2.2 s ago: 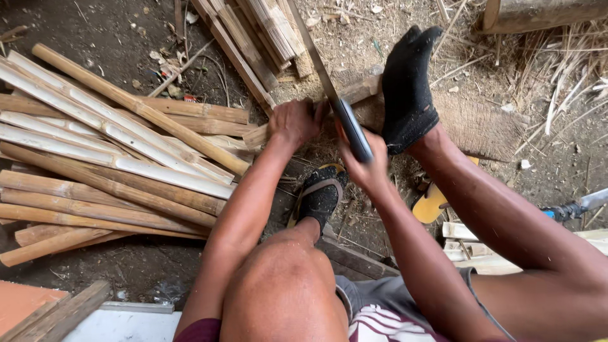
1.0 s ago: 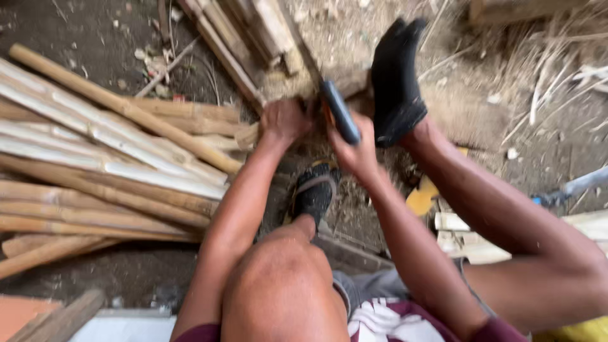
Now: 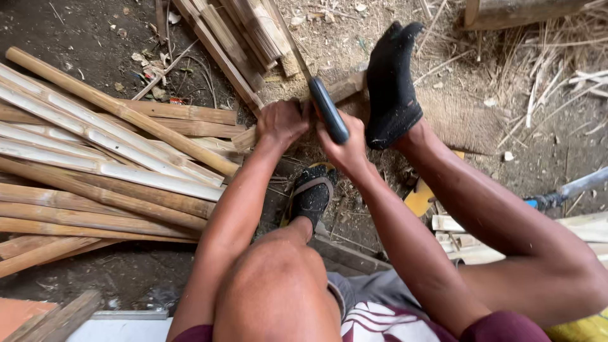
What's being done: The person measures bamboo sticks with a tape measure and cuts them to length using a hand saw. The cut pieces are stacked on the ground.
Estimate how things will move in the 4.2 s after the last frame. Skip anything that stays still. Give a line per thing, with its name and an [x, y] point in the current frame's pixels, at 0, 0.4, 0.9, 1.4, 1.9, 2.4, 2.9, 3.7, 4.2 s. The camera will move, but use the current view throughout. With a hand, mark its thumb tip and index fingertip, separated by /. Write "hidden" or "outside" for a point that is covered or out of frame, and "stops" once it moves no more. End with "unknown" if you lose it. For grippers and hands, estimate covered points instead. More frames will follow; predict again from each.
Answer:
hand saw with orange and black handle: [304, 66] [345, 140] [354, 164] [355, 176] [348, 165] [342, 152] [322, 84] [365, 91] [374, 70]
split bamboo slat: [261, 128] [265, 131] [269, 136] [265, 141] [264, 139] [266, 135] [270, 137] [291, 110] [291, 108]
left hand: [313, 106]/[296, 131] [315, 105]/[297, 130] [315, 111]/[299, 133] [318, 111]/[299, 139] [312, 114]/[295, 135] [314, 109]/[294, 131] [319, 102]/[301, 130] [321, 98]/[306, 108] [314, 97]/[298, 102]
right hand: [320, 131]/[324, 120] [362, 111]/[385, 75] [394, 86]/[385, 64] [355, 108]/[388, 62] [364, 99]/[402, 59] [368, 233]/[366, 222] [348, 156]/[349, 157] [389, 184]/[388, 184] [387, 150]/[388, 151]

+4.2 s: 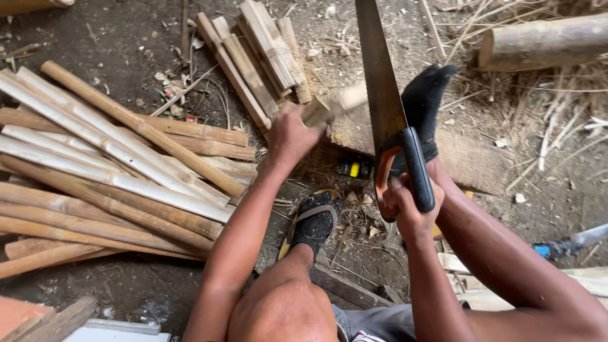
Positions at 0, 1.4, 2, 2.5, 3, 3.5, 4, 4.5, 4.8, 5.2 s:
hand saw with orange and black handle: [385, 95] [362, 30] [189, 79] [165, 120] stops
yellow and black tape measure: [353, 168] [353, 168] [353, 168] [353, 168] [325, 199] [356, 171] [355, 164] [337, 172] [368, 138] [349, 130]
split bamboo slat: [299, 123] [270, 34] stops
bamboo slat with node: [234, 73] [229, 94] [67, 172] [127, 140] [240, 104] [314, 130] [297, 141] stops
left hand: [324, 119]/[308, 122] [247, 103]/[243, 105] [74, 123]/[60, 112] [156, 123]/[161, 113] [256, 100]/[258, 101] [332, 127]/[326, 129] [329, 151]/[333, 148] [322, 171]/[320, 173] [237, 160]/[239, 164] [236, 160]/[236, 169]
right hand: [394, 181]/[394, 181] [345, 121]/[355, 96] [203, 160]/[189, 145] [317, 182]/[309, 161] [321, 199]/[326, 178] [368, 158]/[347, 154] [364, 136]/[349, 149] [325, 185]/[331, 164] [355, 150]/[360, 133] [337, 135]/[350, 132]

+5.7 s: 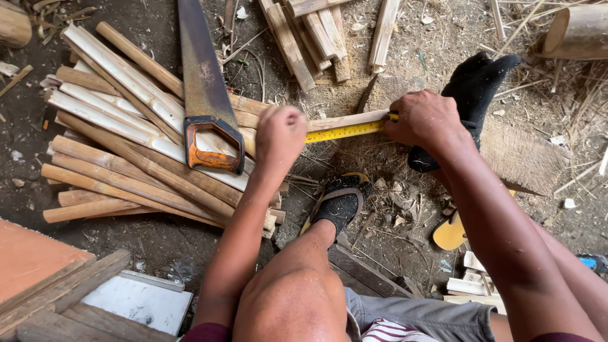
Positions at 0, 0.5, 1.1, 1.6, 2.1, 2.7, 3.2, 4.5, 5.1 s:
hand saw with orange and black handle: [204, 85] [204, 85] [204, 85] [204, 85] [204, 85] [205, 86] [284, 39] [371, 92] [368, 91]
yellow and black tape measure: [395, 119] [400, 124] [400, 123] [378, 164] [372, 165] [365, 165] stops
bamboo slat with node: [342, 121] [380, 119] [377, 121] [367, 120] [331, 133] [305, 140] [279, 146] [351, 126] [343, 128]
left hand: [305, 119]/[301, 120] [365, 125]/[342, 135] [366, 123]/[342, 134] [363, 123]/[344, 138] [356, 134]/[344, 142] [351, 134]/[335, 152] [356, 116]/[352, 132] [366, 106]/[336, 124] [368, 108]/[342, 130]
right hand: [386, 124]/[395, 118] [397, 122]/[411, 117] [395, 129]/[412, 127] [367, 176]/[388, 165] [266, 147]/[270, 146] [216, 156]/[207, 143] [310, 139]/[318, 118] [380, 180]/[383, 177] [380, 197]/[385, 191]

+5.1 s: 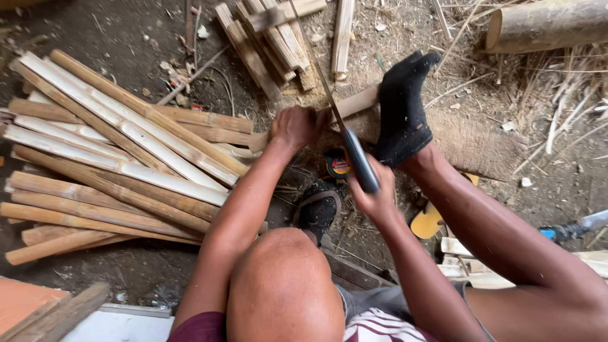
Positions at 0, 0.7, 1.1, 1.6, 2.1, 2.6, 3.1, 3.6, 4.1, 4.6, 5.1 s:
hand saw with orange and black handle: [328, 93] [331, 96] [330, 78] [346, 135] [360, 158] [362, 159] [354, 162] [347, 139] [344, 131] [326, 80] [321, 63]
bamboo slat with node: [304, 121] [301, 122] [305, 114] [303, 127] [305, 127] [303, 123] [297, 122] [300, 123] [302, 135] [299, 124] [302, 116]
right hand: [354, 189]/[358, 183] [357, 185]/[358, 177] [341, 157]/[346, 155] [366, 209]/[365, 191] [358, 119]/[394, 82] [381, 227]/[380, 215] [382, 247]/[380, 238] [372, 227]/[371, 215] [349, 136]/[385, 86] [343, 131]/[355, 107] [337, 134]/[342, 122]

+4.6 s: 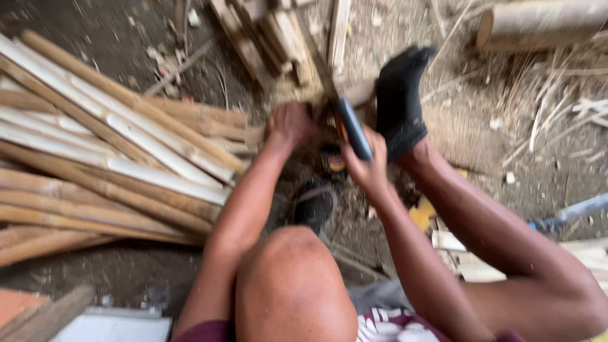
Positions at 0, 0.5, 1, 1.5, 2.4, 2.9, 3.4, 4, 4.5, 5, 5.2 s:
hand saw with orange and black handle: [325, 76] [321, 58] [321, 82] [341, 117] [354, 168] [341, 128] [418, 79] [491, 38] [452, 59] stops
bamboo slat with node: [296, 120] [299, 112] [296, 124] [301, 124] [294, 120] [278, 124] [333, 92] [325, 77] [365, 85] [285, 48] [275, 11]
short pale bamboo piece: hidden hidden hidden hidden hidden [365, 97] [365, 97] [393, 65] [426, 21] [334, 21] [297, 13]
left hand: [331, 114]/[306, 131] [328, 105]/[308, 127] [326, 110]/[304, 133] [325, 108]/[305, 128] [324, 100]/[302, 124] [308, 104]/[290, 123] [348, 99]/[340, 70] [357, 96]/[347, 85] [385, 65]/[380, 75] [300, 36]/[277, 22] [285, 23]/outside
right hand: [343, 128]/[355, 105] [337, 132]/[342, 119] [335, 152]/[332, 137] [339, 148]/[370, 111] [373, 242]/[371, 224] [369, 214]/[370, 211] [422, 189]/[426, 173] [480, 105]/[487, 100] [436, 66]/[433, 53] [320, 44]/[326, 37] [298, 28]/[314, 17]

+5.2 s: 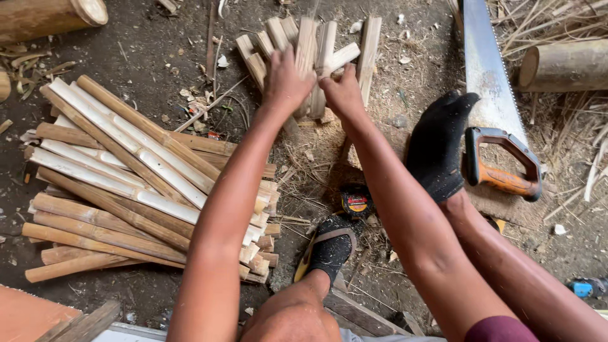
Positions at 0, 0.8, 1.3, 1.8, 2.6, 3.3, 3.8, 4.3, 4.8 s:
split bamboo slat: [340, 58] [275, 52] [293, 72] [293, 72] hidden hidden hidden hidden hidden
short bamboo piece: [368, 59] [368, 59] [358, 64] [322, 66] hidden hidden hidden hidden hidden
bamboo slat with node: [302, 68] [267, 66] [277, 68] [277, 68] hidden hidden hidden hidden hidden
short pale bamboo piece: [323, 68] [292, 55] [312, 77] [312, 77] hidden hidden hidden hidden hidden
thin bamboo sliver: hidden hidden hidden [354, 82] [492, 238] [526, 309] hidden hidden hidden
left hand: [311, 75]/[290, 46] [268, 78]/[248, 71] [284, 110]/[267, 92] [302, 111]/[291, 92] [448, 232]/[448, 226] [503, 316]/[499, 285] [463, 257]/[456, 230] [504, 263]/[498, 237] [462, 247]/[457, 218]
right hand: [323, 80]/[340, 67] [277, 93]/[300, 63] [350, 89]/[363, 67] [351, 90]/[346, 93] [486, 259]/[473, 245] [534, 306]/[519, 305] [536, 248]/[546, 228] [513, 291]/[514, 269] [466, 283]/[463, 261]

